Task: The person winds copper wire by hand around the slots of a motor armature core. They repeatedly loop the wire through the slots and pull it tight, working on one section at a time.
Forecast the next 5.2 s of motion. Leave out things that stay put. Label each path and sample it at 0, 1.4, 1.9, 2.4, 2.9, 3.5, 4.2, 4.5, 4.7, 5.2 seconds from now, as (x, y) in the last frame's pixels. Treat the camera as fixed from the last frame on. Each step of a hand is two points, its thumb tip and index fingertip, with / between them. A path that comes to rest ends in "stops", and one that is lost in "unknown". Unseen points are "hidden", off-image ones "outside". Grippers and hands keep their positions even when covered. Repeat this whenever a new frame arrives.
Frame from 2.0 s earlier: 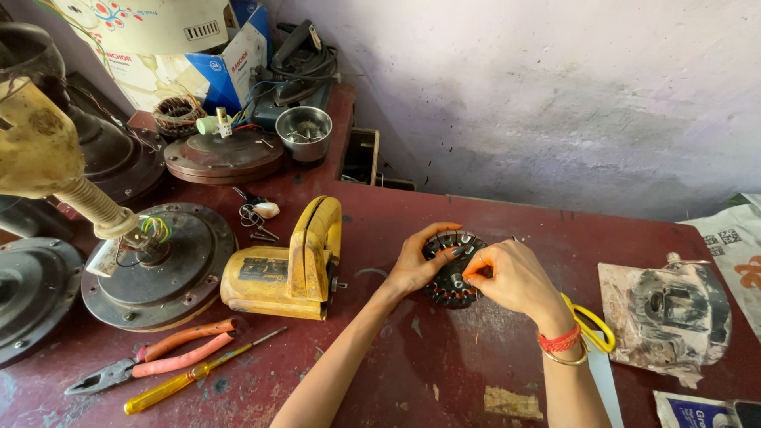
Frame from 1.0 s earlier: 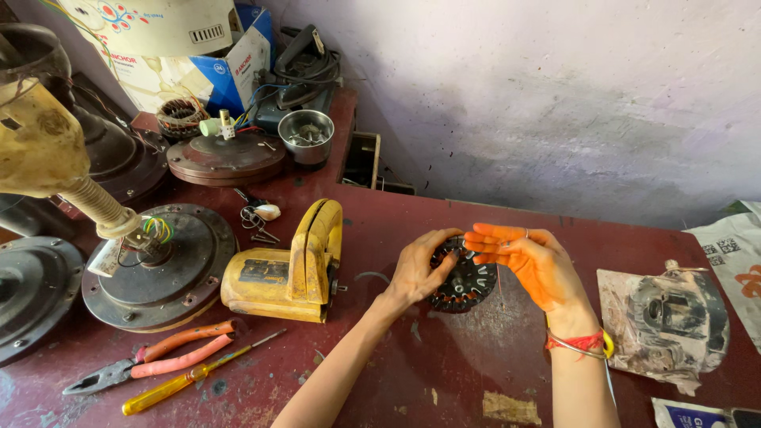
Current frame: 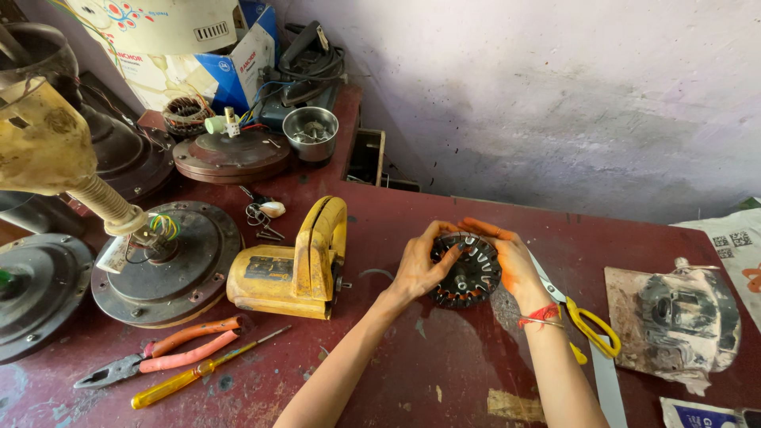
thin copper wire: hidden (487, 236) (480, 236) (476, 239) (472, 249) (468, 259) (513, 309) stops
right hand: (483, 237)/(467, 222) (505, 238)/(509, 232) (497, 235)/(499, 234) (483, 241)/(485, 238) (474, 277)/(473, 272) (475, 267)/(477, 264) (492, 227)/(476, 212) (486, 230)/(475, 212) stops

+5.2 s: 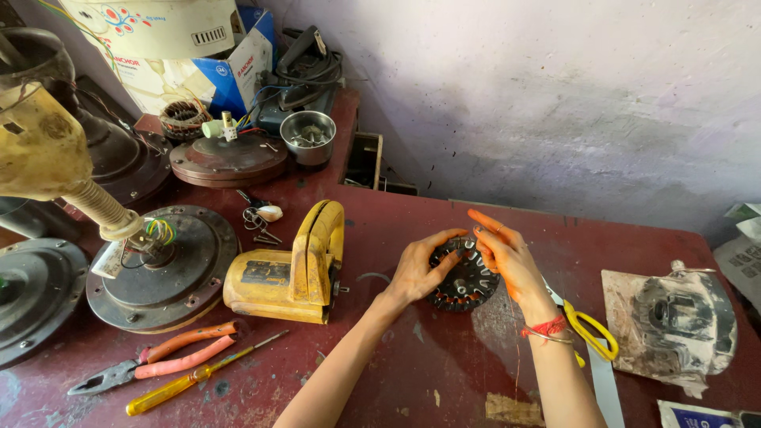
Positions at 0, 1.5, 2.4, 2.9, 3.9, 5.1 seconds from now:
thin copper wire: (514, 314) (480, 292) (527, 312) (512, 303) (478, 240) hidden
right hand: (479, 232)/(469, 214) (482, 287)/(477, 282) (491, 248)/(477, 261) (517, 221)/(485, 213) (490, 244)/(490, 240) (467, 273)/(469, 267)

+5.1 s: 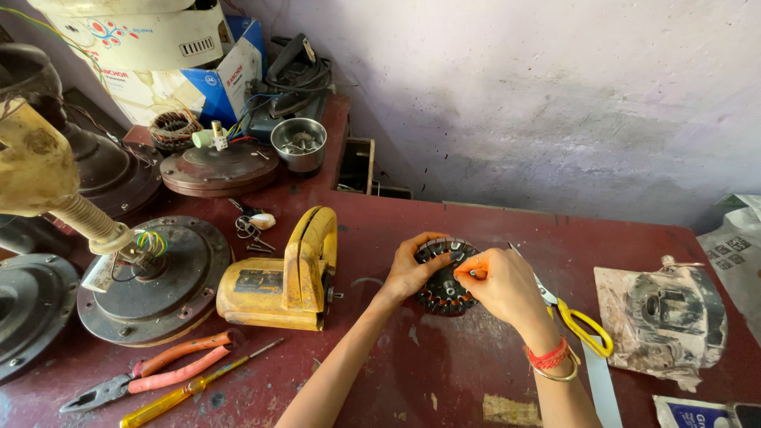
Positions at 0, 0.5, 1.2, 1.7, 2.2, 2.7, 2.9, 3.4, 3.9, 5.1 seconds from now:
thin copper wire: hidden (522, 337) hidden hidden hidden (441, 316) (450, 318) (487, 321) (459, 243) (491, 308)
left hand: (451, 256)/(449, 242) (462, 272)/(446, 240) (449, 259)/(446, 238) (444, 252)/(443, 235) (451, 255)/(450, 238) (448, 263)/(450, 237) (445, 261)/(451, 238) (451, 255)/(450, 238) (451, 254)/(450, 239) (444, 255)/(447, 240)
right hand: (459, 276)/(461, 269) (458, 285)/(455, 280) (503, 268)/(474, 280) (669, 273)/(569, 219) (549, 234)/(559, 211) (435, 275)/(433, 254) (439, 270)/(434, 260) (465, 247)/(458, 240) (484, 228)/(473, 222) (462, 235)/(450, 223)

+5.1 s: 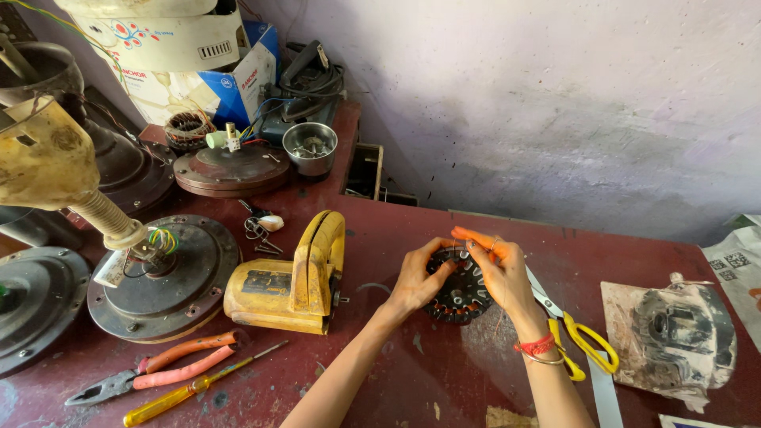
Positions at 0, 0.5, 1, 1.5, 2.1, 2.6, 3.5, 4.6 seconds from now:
thin copper wire: (497, 319) (495, 316) (492, 314) (490, 315) (487, 329) (492, 334) (496, 328) (495, 307)
left hand: (451, 264)/(455, 248) (453, 262)/(448, 234) (453, 262)/(453, 255) (456, 265)/(454, 260) (455, 265)/(452, 261) (463, 279)/(453, 245) (463, 271)/(451, 246) (457, 265)/(450, 248)
right hand: (471, 244)/(458, 232) (467, 248)/(454, 238) (486, 248)/(473, 243) (493, 254)/(491, 249) (471, 285)/(468, 280) (466, 284)/(466, 278) (475, 277)/(475, 270) (494, 253)/(482, 238)

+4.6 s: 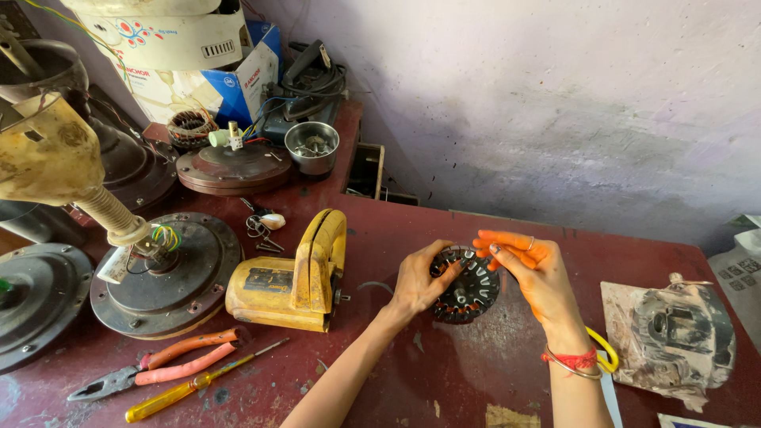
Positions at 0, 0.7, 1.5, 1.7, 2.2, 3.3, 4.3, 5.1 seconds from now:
thin copper wire: (496, 306) (496, 339) (492, 345) (493, 346) (503, 345) (516, 355) hidden hidden
right hand: (496, 251)/(484, 237) (481, 242)/(461, 228) (489, 236)/(463, 227) (489, 237)/(465, 227) (487, 244)/(481, 231) (484, 291)/(456, 242) (489, 299)/(458, 256) (484, 270)/(471, 248)

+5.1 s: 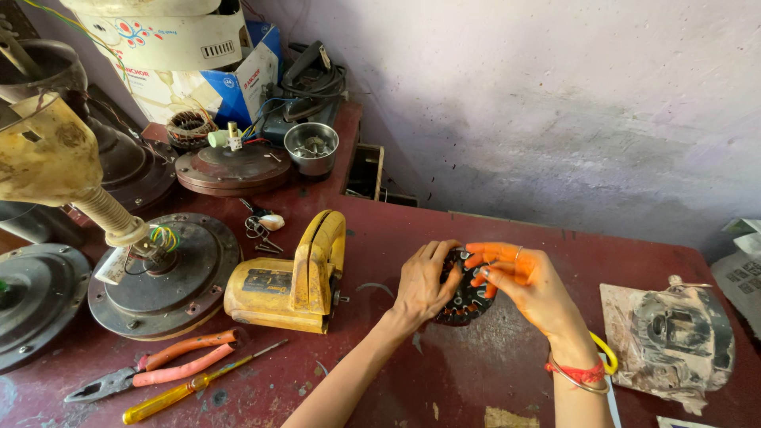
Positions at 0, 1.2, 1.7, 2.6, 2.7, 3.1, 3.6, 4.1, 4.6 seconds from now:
thin copper wire: hidden (507, 351) (517, 353) (531, 373) (529, 373) hidden hidden hidden hidden
right hand: (484, 272)/(472, 250) (482, 249)/(466, 234) (483, 242)/(473, 229) (483, 291)/(464, 263) (483, 293)/(465, 266) (481, 294)/(469, 272) (501, 272)/(485, 265) (543, 273)/(497, 262) (655, 310)/(570, 279)

